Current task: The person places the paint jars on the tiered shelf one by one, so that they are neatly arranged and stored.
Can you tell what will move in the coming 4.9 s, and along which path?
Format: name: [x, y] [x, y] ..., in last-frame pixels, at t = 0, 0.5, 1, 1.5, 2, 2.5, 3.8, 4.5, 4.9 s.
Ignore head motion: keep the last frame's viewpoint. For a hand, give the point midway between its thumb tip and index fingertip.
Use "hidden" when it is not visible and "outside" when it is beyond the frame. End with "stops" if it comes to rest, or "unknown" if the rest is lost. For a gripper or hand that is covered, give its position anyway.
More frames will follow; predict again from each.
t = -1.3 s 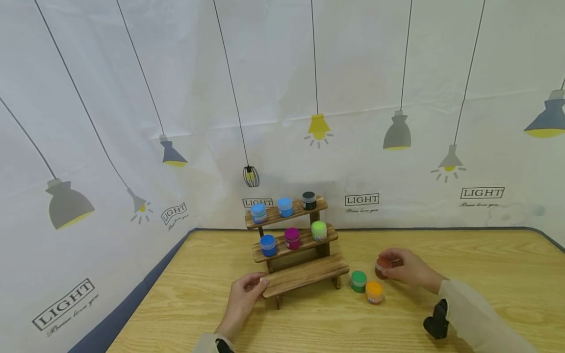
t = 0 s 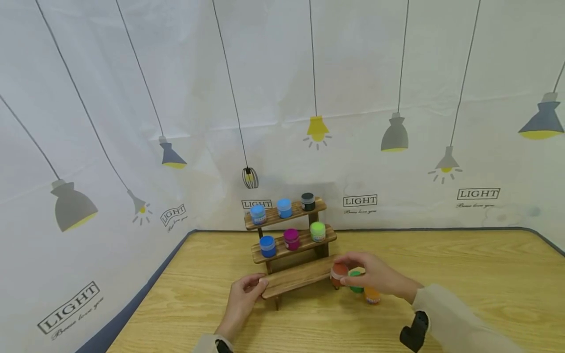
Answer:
reddish-brown paint jar: [339, 272] [308, 278] [285, 279] [279, 277] [278, 279] stops
right hand: [334, 265] [305, 272] [283, 273] [277, 271] [276, 273] [275, 275] [313, 264] [353, 258] [361, 269]

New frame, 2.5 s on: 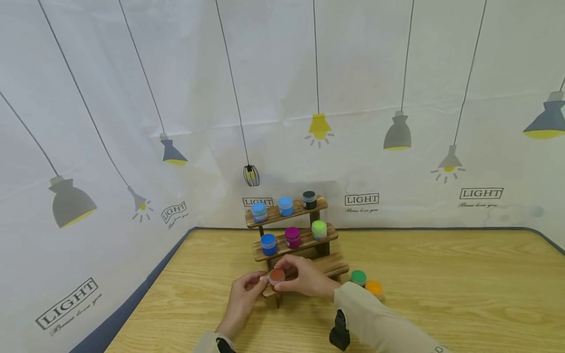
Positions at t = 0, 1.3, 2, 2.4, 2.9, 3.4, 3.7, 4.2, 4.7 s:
orange paint jar: [374, 289] [374, 289] [374, 289] [374, 289] [373, 290] [372, 289] [373, 290] [378, 284] [383, 274]
right hand: [276, 273] [314, 263] [355, 257] [363, 268] [362, 278] [363, 280] [363, 281] [367, 276] [372, 267]

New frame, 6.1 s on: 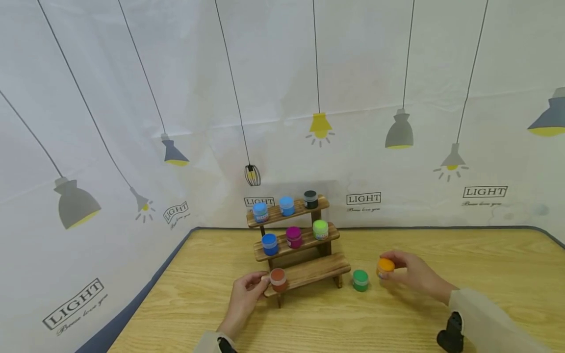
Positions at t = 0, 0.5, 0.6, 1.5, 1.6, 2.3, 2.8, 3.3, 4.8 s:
orange paint jar: [386, 268] [377, 266] [373, 267] [328, 270] [323, 270] [305, 269] stops
right hand: [375, 261] [367, 259] [364, 260] [324, 265] [318, 264] [302, 263] [301, 264] [301, 265] [344, 255]

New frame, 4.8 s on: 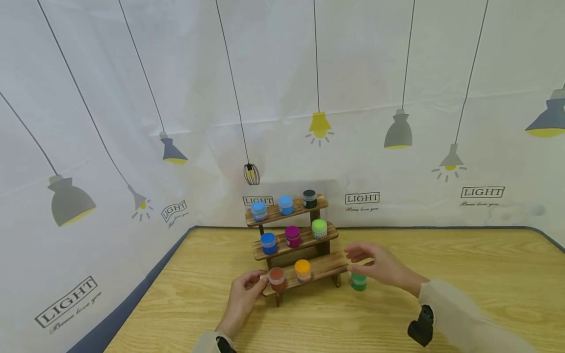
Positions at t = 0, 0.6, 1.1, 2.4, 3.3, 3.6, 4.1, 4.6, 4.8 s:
dark green paint jar: [358, 280] [358, 280] [358, 280] [359, 279] [365, 278] [367, 275] [354, 271] [338, 263] [334, 262]
right hand: [343, 254] [354, 257] [358, 262] [351, 273] [355, 271] [357, 268] [347, 264] [333, 257] [329, 256]

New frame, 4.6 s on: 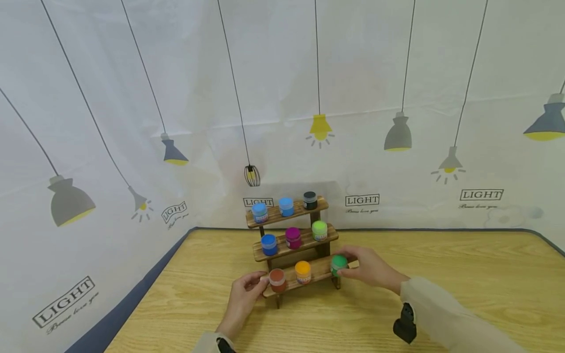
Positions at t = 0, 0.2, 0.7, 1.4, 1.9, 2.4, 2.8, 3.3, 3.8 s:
right hand: [333, 259] [329, 258] [326, 258] [324, 259] [324, 259] [324, 259] [328, 257] [342, 259] [358, 263]

